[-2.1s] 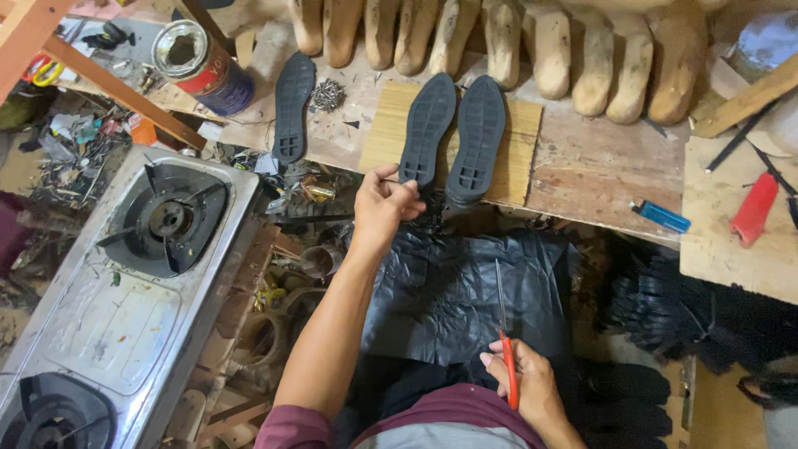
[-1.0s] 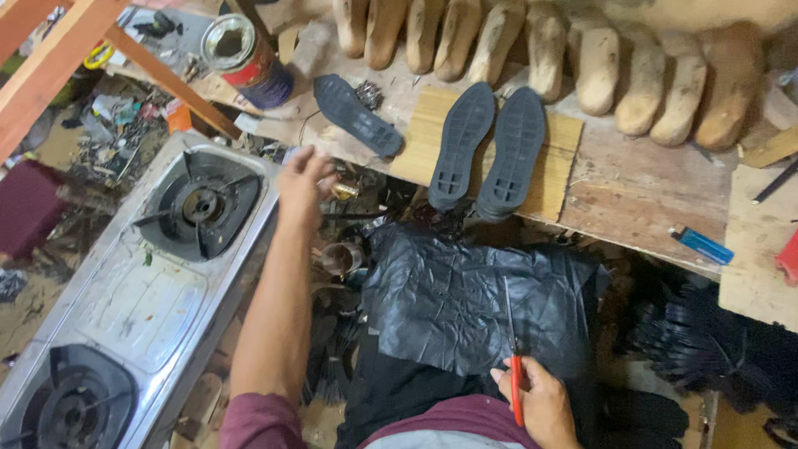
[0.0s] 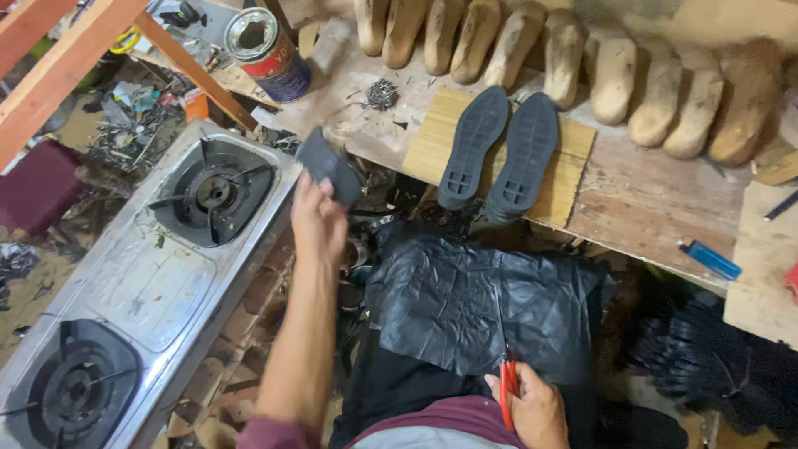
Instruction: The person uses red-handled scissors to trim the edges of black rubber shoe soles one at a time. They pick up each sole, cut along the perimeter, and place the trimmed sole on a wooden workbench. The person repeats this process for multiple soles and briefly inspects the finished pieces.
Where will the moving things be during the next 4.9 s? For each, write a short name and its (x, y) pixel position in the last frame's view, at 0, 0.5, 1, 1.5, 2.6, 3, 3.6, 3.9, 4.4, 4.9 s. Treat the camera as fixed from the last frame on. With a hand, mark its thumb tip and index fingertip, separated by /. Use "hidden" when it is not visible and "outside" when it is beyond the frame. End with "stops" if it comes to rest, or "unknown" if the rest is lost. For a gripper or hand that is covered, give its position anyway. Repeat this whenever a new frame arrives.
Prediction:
red-handled scissors: (505, 358) (480, 381) (470, 384) (489, 400) (497, 417) (491, 407) (503, 372) (498, 381) (490, 390) (493, 389)
black rubber shoe sole: (329, 167) (398, 285) (411, 315) (409, 304) (394, 294) (407, 299) (440, 312) (447, 317) (445, 339) (448, 341)
left hand: (330, 185)/(319, 160) (396, 298)/(406, 290) (409, 326)/(420, 327) (406, 319)/(418, 299) (397, 319)/(405, 299) (413, 337)/(421, 306) (417, 297)/(419, 279) (424, 310)/(429, 292) (424, 322)/(430, 303) (425, 328)/(429, 314)
right hand: (490, 380)/(505, 372) (465, 410)/(486, 397) (445, 405)/(477, 385) (471, 432)/(491, 410) outside/(502, 427) (478, 447)/(501, 417) (483, 394)/(504, 390) (476, 416)/(508, 379) (469, 429)/(504, 401) (471, 427)/(509, 408)

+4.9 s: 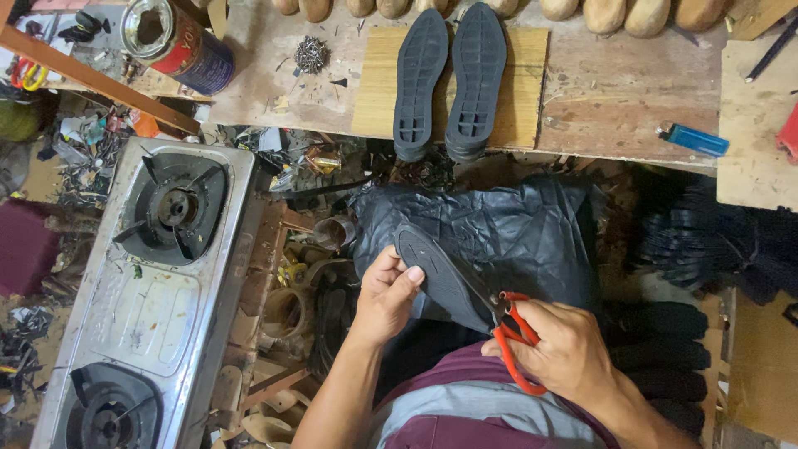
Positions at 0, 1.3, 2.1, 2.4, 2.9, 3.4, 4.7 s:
red-handled scissors: (497, 312) (496, 297) (529, 338) (538, 327) (512, 318) (535, 281) (505, 322)
black rubber shoe sole: (445, 278) (446, 292) (426, 300) (424, 293) (441, 288) (493, 305) (396, 247)
left hand: (418, 272)/(419, 257) (429, 285)/(440, 265) (414, 296)/(429, 275) (408, 290)/(418, 272) (423, 286)/(423, 270) (470, 312)/(474, 281) (402, 271)/(392, 239)
right hand: (483, 354)/(517, 326) (483, 343)/(502, 288) (526, 393)/(537, 339) (530, 371)/(552, 332) (495, 362)/(522, 324) (513, 317)/(525, 307) (492, 365)/(512, 327)

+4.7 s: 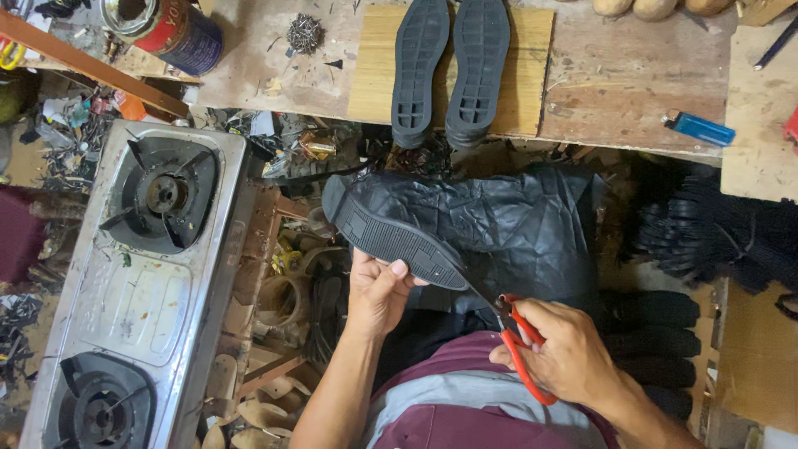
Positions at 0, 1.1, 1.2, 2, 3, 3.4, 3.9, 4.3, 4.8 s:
red-handled scissors: (504, 314) (505, 314) (504, 316) (511, 326) (498, 316) (486, 304) (513, 327) (523, 324) (529, 336)
black rubber shoe sole: (394, 237) (393, 240) (397, 244) (400, 254) (423, 267) (442, 290) (433, 297) (437, 290) (427, 302)
left hand: (400, 262)/(389, 229) (402, 268)/(390, 237) (404, 273)/(393, 240) (406, 286)/(398, 248) (385, 255)/(400, 222) (418, 284)/(433, 254) (413, 301)/(426, 265) (415, 297)/(428, 261) (416, 308)/(436, 271)
right hand: (490, 357)/(511, 319) (492, 359)/(510, 314) (491, 359)/(509, 313) (504, 366)/(524, 337) (485, 349)/(507, 332) (466, 350)/(496, 299) (504, 380)/(533, 341) (511, 376)/(536, 323) (528, 387)/(549, 345)

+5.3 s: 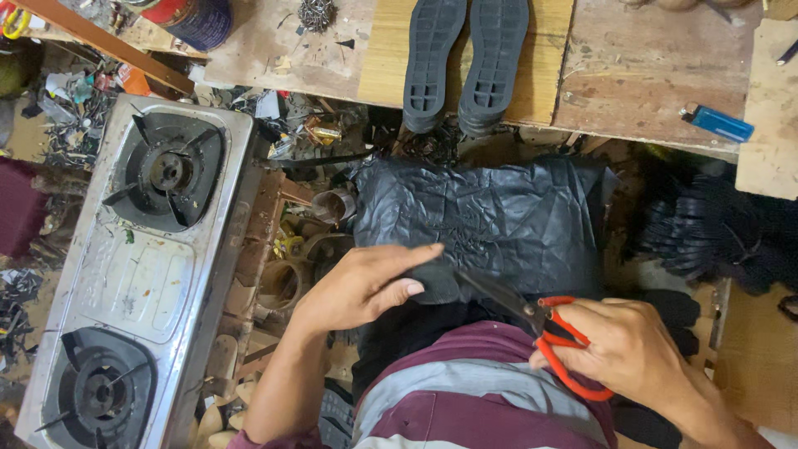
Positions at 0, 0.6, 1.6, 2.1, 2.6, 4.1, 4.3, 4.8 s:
red-handled scissors: (536, 317) (519, 286) (509, 295) (511, 288) (511, 287) (641, 98) stops
black rubber shoe sole: (434, 279) (410, 290) outside (438, 33) (445, 29) stops
stack of black rubber soles: (493, 55) (493, 55) (493, 55) (493, 55) (493, 55) (554, 124) (552, 134) (550, 147)
left hand: (422, 300)/(439, 247) (379, 220)/(447, 215) (409, 86)/(343, 68) (417, 74)/(398, 59) (464, 69)/(449, 40) (554, 139)/(527, 70) (533, 140)/(524, 81) (531, 159)/(513, 98)
right hand: (538, 362)/(555, 328) (507, 318)/(541, 285) (508, 312)/(528, 289) (504, 310)/(526, 285) (502, 306)/(524, 289) (597, 149)/(602, 112) (586, 162)/(597, 118) (585, 176)/(596, 131)

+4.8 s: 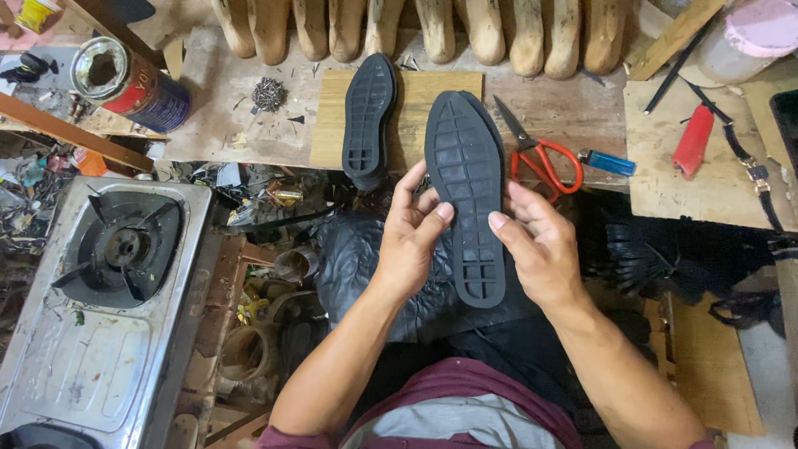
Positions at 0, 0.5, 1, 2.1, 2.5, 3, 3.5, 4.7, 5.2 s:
stack of black rubber soles: (369, 123) (369, 123) (369, 123) (383, 124) (456, 250) (498, 252) (468, 293) outside outside
stack of black rubber soles: (468, 197) (471, 208) (471, 215) (493, 254) (470, 234) (494, 281) (431, 309) outside outside
left hand: (450, 209)/(430, 161) (454, 229)/(433, 174) (452, 237)/(433, 182) (390, 117)/(368, 112) (446, 219)/(446, 190) (497, 310)/(472, 249) (430, 330)/(450, 299) (514, 369)/(530, 355) (523, 373)/(539, 358)
right hand: (494, 218)/(499, 182) (497, 238)/(503, 199) (494, 247)/(505, 205) (512, 253)/(515, 223) (497, 253)/(498, 216) (524, 308)/(558, 255) (454, 378)/(495, 316) outside outside

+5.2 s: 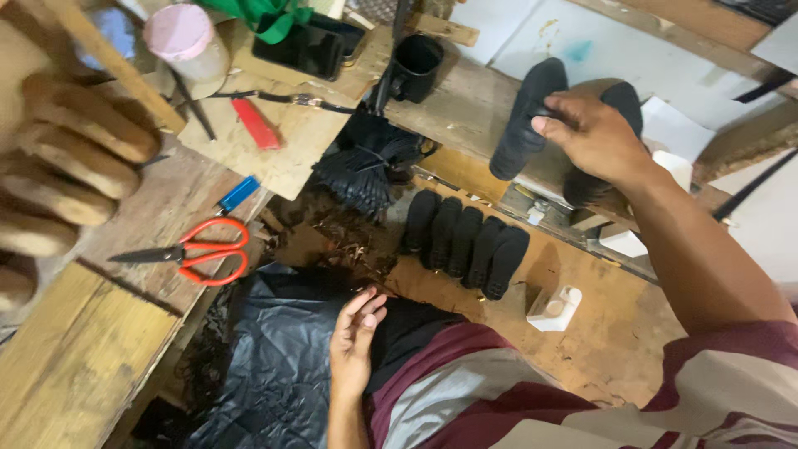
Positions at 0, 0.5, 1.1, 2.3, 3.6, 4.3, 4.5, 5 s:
black rubber shoe sole: (536, 106) (389, 224) (309, 282) (551, 86) hidden hidden hidden hidden
left hand: (371, 316)/(370, 293) (343, 276)/(345, 237) (291, 303)/(269, 267) (328, 329)/(321, 295) (283, 324)/(272, 295) outside outside outside
right hand: (535, 122)/(548, 98) (438, 302)/(424, 281) (381, 348)/(362, 339) (535, 67)/(560, 66) (434, 163)/(430, 141) (243, 309)/(222, 294) (231, 316)/(210, 302) (211, 346)/(185, 331)

